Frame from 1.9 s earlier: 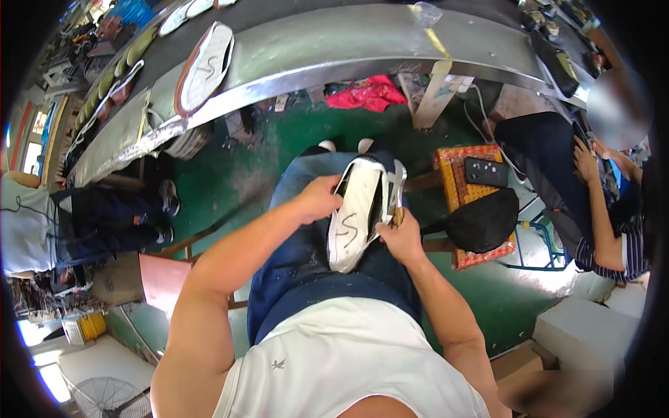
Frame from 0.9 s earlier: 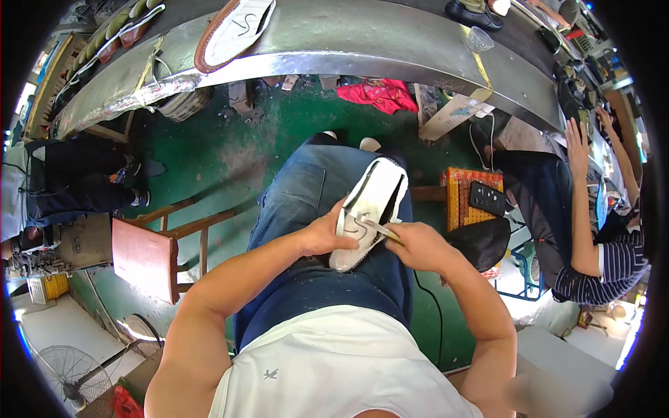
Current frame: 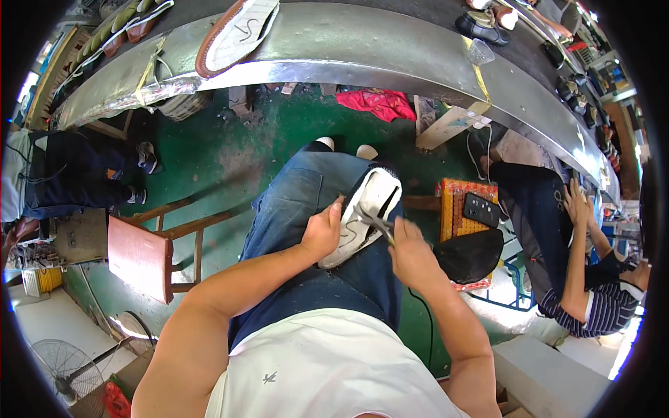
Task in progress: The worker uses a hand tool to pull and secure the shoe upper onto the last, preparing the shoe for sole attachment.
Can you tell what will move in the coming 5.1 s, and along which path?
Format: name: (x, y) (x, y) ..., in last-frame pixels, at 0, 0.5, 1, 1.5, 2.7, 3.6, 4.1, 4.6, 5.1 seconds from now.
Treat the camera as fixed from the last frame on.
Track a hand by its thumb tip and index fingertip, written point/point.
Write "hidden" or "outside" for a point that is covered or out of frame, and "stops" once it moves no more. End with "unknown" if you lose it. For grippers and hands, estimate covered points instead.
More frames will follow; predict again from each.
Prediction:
metal lasting pliers: (378, 225) (395, 213) (384, 210) (415, 239) (378, 222) (395, 208) (387, 247) (380, 261) (380, 240)
black shoe on a last: (362, 217) (364, 213) (363, 214) (359, 196) (361, 218) (366, 225) (361, 222) (370, 227) (364, 226)
left hand: (335, 205)/(339, 198) (355, 226)/(364, 198) (348, 232)/(339, 205) (334, 220)/(342, 168) (348, 191)/(359, 195) (378, 211)/(360, 196) (378, 215)/(358, 199) (364, 238)/(352, 201) (348, 263)/(334, 218)
right hand: (385, 244)/(393, 231) (397, 232)/(402, 230) (386, 230)/(390, 233) (417, 246)/(402, 251) (383, 241)/(392, 240) (400, 224)/(404, 232) (396, 266)/(400, 262) (389, 276)/(393, 283) (384, 261)/(392, 263)

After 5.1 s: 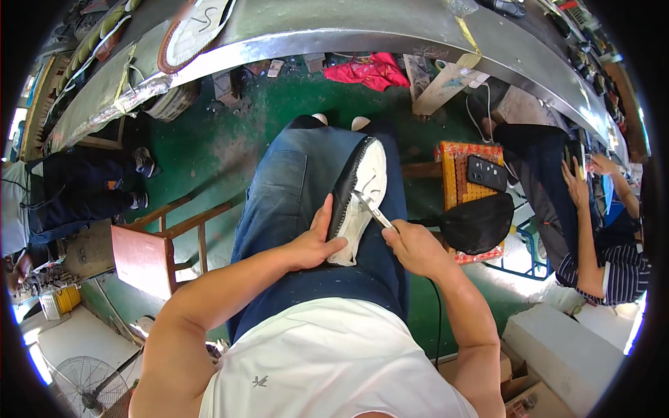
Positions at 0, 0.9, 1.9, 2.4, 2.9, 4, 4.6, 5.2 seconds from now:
metal lasting pliers: (376, 214) (385, 212) (387, 206) (357, 207) (369, 195) (355, 169) (362, 184) (399, 203)
black shoe on a last: (358, 201) outside outside stops
brown shoe on a last: (195, 29) hidden (327, 185) (335, 193) (338, 190) (332, 186) (336, 183) (363, 187)
left hand: (345, 243)/(327, 196) outside (323, 175)/(313, 115) (326, 163)/(326, 127) (331, 161)/(330, 123) (320, 141)/(323, 122) (311, 182)/(309, 150) (333, 205)/(348, 167)
right hand: (382, 237)/(392, 239) (395, 216)/(379, 231) (377, 237)/(378, 222) (350, 226)/(343, 226) (366, 214)/(360, 212) (370, 198)/(373, 192) (344, 204)/(365, 188) (378, 212)/(376, 202)

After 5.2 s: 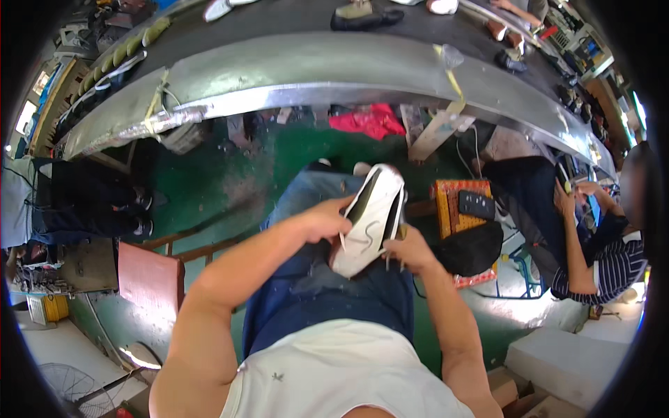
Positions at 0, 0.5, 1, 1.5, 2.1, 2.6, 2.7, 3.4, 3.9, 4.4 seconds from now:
metal lasting pliers: (400, 232) (380, 251) (382, 224) (391, 216) (424, 238) (402, 249) (393, 247) (379, 233) (391, 229) (382, 209)
brown shoe on a last: (368, 220) (368, 235) (364, 227) (372, 226) (371, 208) (366, 227) stops
left hand: (344, 234)/(355, 202) (347, 245)/(346, 223) (347, 228)/(346, 211) (357, 247)/(371, 222) (347, 236)/(353, 180) (364, 224)/(360, 211) (353, 238)/(351, 231) (355, 224)/(347, 204) (359, 227)/(369, 202) (358, 231)/(347, 197)
right hand: (382, 240)/(380, 233) (393, 271)/(394, 256) (392, 247)/(396, 232) (394, 230)/(399, 229) (422, 251)/(413, 254) (403, 275)/(401, 261) (400, 273)/(398, 250) (381, 258)/(384, 247) (390, 243)/(383, 250) (387, 222)/(392, 234)

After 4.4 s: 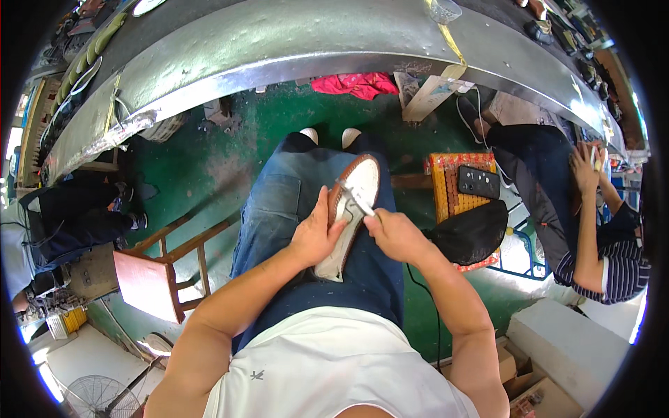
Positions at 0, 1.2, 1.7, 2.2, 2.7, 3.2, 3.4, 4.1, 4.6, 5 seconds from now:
metal lasting pliers: (363, 205) (350, 271) (349, 277) (363, 246) (373, 188) (367, 263) stops
brown shoe on a last: (347, 216) hidden (346, 220) (355, 220) (349, 217) (331, 106) (336, 96) (347, 92) (344, 141) (335, 212)
right hand: (371, 216)/(378, 225) (362, 292)/(372, 274) (361, 295)/(369, 285) (367, 265)/(374, 262) (378, 200)/(380, 214) (372, 257)/(384, 228) (360, 202)/(394, 139) (345, 179)/(380, 88) (391, 156)/(396, 124) (354, 177)/(337, 164)

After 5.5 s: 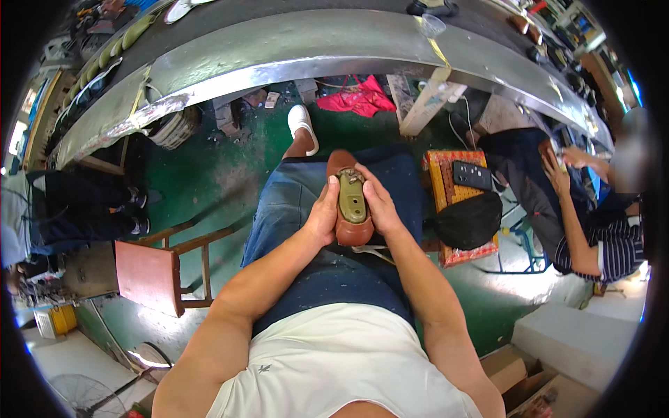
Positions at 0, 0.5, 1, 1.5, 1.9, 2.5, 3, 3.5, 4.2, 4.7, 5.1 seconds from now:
brown shoe on a last: (349, 199) (355, 179) (337, 199) (362, 193) (349, 186) (380, 186) (344, 196) (351, 198) (383, 169) (387, 108) (389, 46)
left hand: (330, 175)/(347, 174) (341, 170)/(339, 159) (317, 174)/(338, 180) (347, 163)/(350, 157) (339, 159)/(348, 171) (373, 153)/(382, 171) (341, 155)/(356, 169) (328, 174)/(345, 190) (364, 159)/(388, 172) (359, 79)/(403, 94) (362, 22)/(397, 35)
right hand: (364, 179)/(354, 168) (381, 169)/(361, 166) (345, 174)/(331, 188) (377, 175)/(362, 189) (350, 196)/(358, 180) (371, 191)/(387, 177) (382, 175)/(363, 189) (368, 175)/(347, 185) (407, 176)/(387, 176) (375, 261)/(384, 237) (388, 265)/(391, 240)

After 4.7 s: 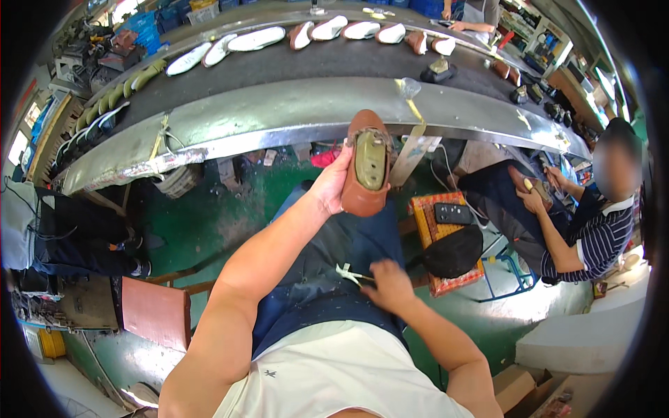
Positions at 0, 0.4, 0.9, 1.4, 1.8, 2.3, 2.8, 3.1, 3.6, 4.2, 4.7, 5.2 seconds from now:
metal lasting pliers: (356, 278) (370, 274) (453, 143) (453, 86) (449, 89) (455, 95) (437, 61) (420, 58) (433, 57) (389, 203) (355, 228) (345, 204)
brown shoe on a last: (367, 163) (368, 113) (400, 48) (415, 50) (409, 49) (409, 49) (409, 49) (412, 52) (413, 61) stops
brown shoe with white insole: (362, 30) (362, 30) (362, 30) (362, 30) (363, 26) (378, 27) (337, 47) (264, 82) (238, 89) (234, 97) stops
brown shoe with white insole: (391, 33) (391, 33) (391, 33) (391, 33) (391, 33) (400, 34) (356, 58) (297, 78) (281, 88) (278, 97) (327, 230) (328, 228)
left hand: (346, 143)/(379, 151) (347, 94)/(374, 102) (389, 35)/(398, 49) (409, 54)/(405, 55) (371, 35)/(361, 29) (400, 39)/(381, 40) (333, 60)/(323, 59) (263, 84)/(255, 85) (274, 99)/(273, 74) (290, 80)/(284, 61) (320, 208)/(321, 187) (326, 205)/(328, 185)
right hand: (367, 291)/(374, 269) (380, 296)/(381, 275) (462, 190)/(447, 178) (456, 116)/(463, 108) (458, 122)/(464, 112) (458, 125)/(468, 116) (440, 74)/(439, 78) (408, 56)/(416, 68) (428, 66)/(431, 71) (382, 232)/(378, 227) (362, 260)/(358, 257) (354, 233)/(357, 235)

